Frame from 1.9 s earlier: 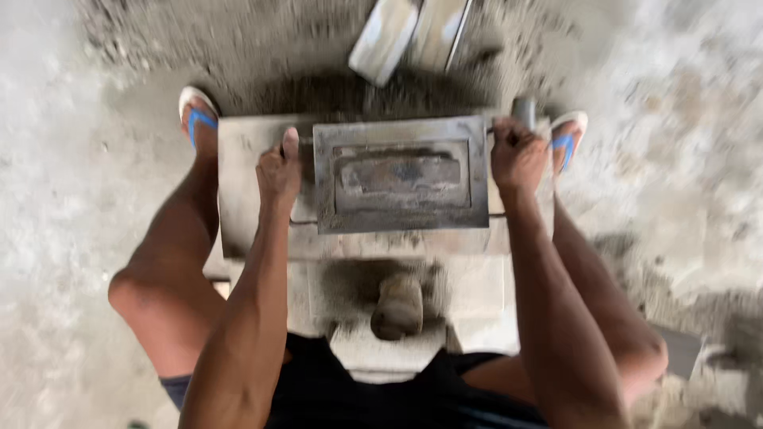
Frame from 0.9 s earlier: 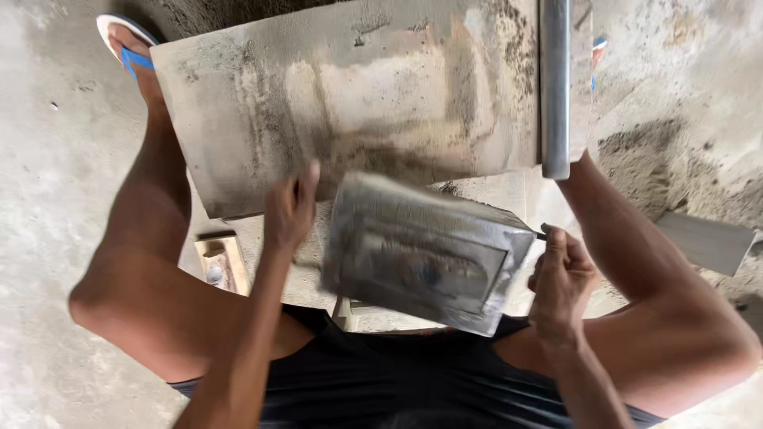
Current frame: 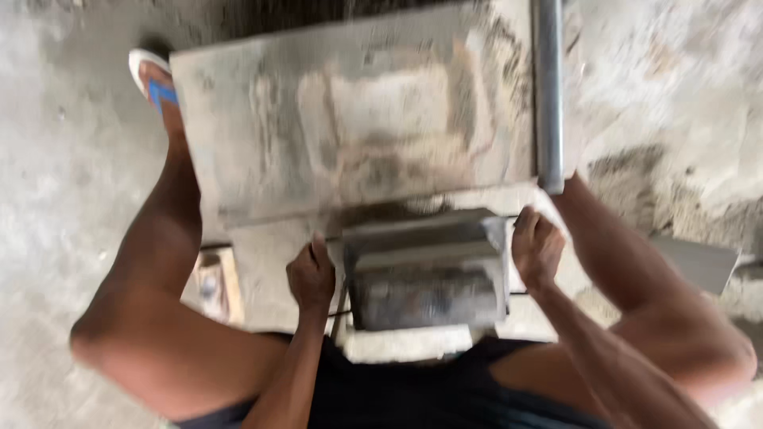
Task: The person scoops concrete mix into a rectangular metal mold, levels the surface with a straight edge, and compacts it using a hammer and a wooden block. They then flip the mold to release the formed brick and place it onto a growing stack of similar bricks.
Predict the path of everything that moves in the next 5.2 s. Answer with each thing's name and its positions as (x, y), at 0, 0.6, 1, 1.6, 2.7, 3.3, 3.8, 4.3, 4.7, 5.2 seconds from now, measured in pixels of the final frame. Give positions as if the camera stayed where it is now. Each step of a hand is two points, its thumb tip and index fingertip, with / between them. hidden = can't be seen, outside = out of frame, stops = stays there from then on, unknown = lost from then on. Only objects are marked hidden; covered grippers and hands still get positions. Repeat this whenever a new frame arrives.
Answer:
rectangular metal mold with handles: (423, 244) (401, 209) (401, 209) (401, 209) (401, 209) (401, 209) (401, 209) hidden hidden hidden
worn gray metal press plate: (423, 298) (423, 298) (439, 284) (449, 289) (186, 140) (186, 140) hidden hidden hidden hidden
gray concrete brick: (423, 272) (423, 272) (423, 272) (423, 272) (423, 272) (255, 377) hidden hidden hidden hidden
left hand: (315, 231)/(322, 265) (318, 227)/(316, 240) (433, 292)/(424, 266) (464, 328)/(448, 273) (277, 211)/(304, 207) outside/(138, 355) unknown
right hand: (531, 203)/(521, 227) (504, 204)/(506, 201) (513, 323)/(502, 284) (518, 321)/(525, 284) (519, 203)/(501, 190) (392, 269)/(363, 282) unknown

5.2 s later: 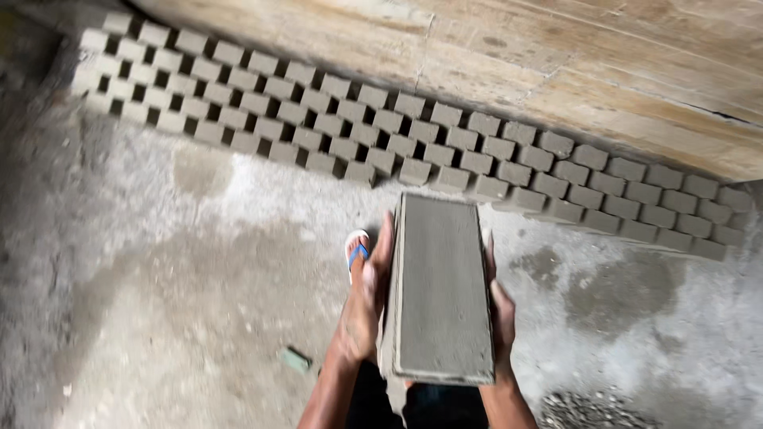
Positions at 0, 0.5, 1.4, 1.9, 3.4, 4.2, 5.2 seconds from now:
gray concrete brick: (441, 288) (397, 188) (400, 197) (401, 195) hidden hidden hidden
dark riveted base plate with wooden backing: hidden hidden (392, 207) (394, 206) (380, 399) outside outside
green scrub brush: (296, 359) (296, 359) (296, 359) (296, 359) (296, 359) (349, 413) outside
left hand: (349, 247)/(390, 213) (375, 174)/(380, 166) (383, 185)/(385, 184) (380, 183)/(381, 182) (396, 387)/(383, 376) outside outside
right hand: (486, 267)/(468, 235) (414, 189)/(413, 184) (401, 197)/(395, 199) (406, 202)/(402, 204) (361, 427)/(354, 422) outside outside

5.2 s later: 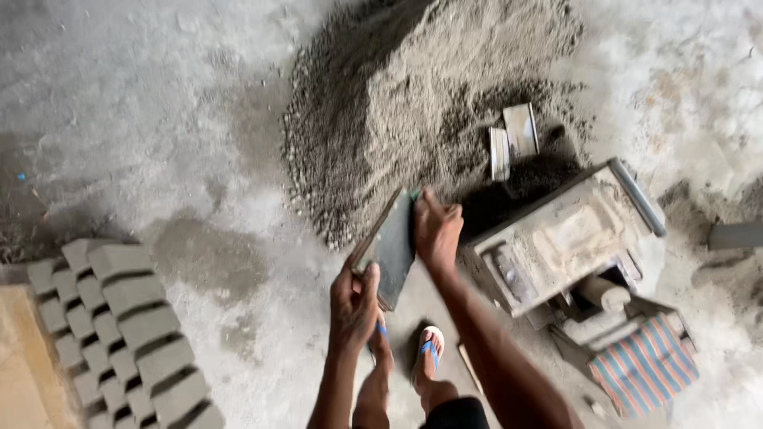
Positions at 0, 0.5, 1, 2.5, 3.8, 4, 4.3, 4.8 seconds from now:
dark riveted base plate with wooden backing: (386, 247) (395, 224) (397, 218) (383, 241) (517, 405) outside outside (573, 280)
green scrub brush: (416, 198) (401, 177) (447, 221) (404, 214) outside outside outside outside
left hand: (368, 269)/(368, 246) (403, 204)/(399, 185) (374, 209)/(377, 204) (401, 254)/(393, 250) outside outside outside (665, 296)/(643, 280)
right hand: (415, 223)/(419, 202) (430, 165)/(425, 145) (465, 181)/(462, 172) (439, 217)/(427, 219) outside outside outside (670, 349)/(661, 351)

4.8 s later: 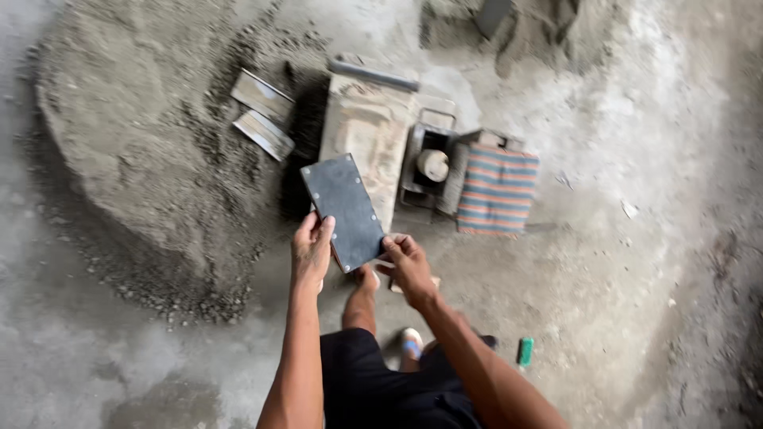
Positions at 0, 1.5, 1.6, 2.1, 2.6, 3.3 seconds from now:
dark riveted base plate with wooden backing: (345, 212) (373, 135) (346, 131) (367, 157) (342, 150) (344, 149)
left hand: (335, 218)/(328, 208) (356, 124)/(341, 150) (337, 122)/(318, 146) (359, 156)/(343, 177) (361, 165)/(348, 178) (403, 206)/(398, 208)
right hand: (389, 240)/(391, 243) (359, 105)/(359, 90) (337, 102)/(335, 85) (359, 124)/(350, 113) (366, 117)/(361, 112) (430, 120)/(427, 114)

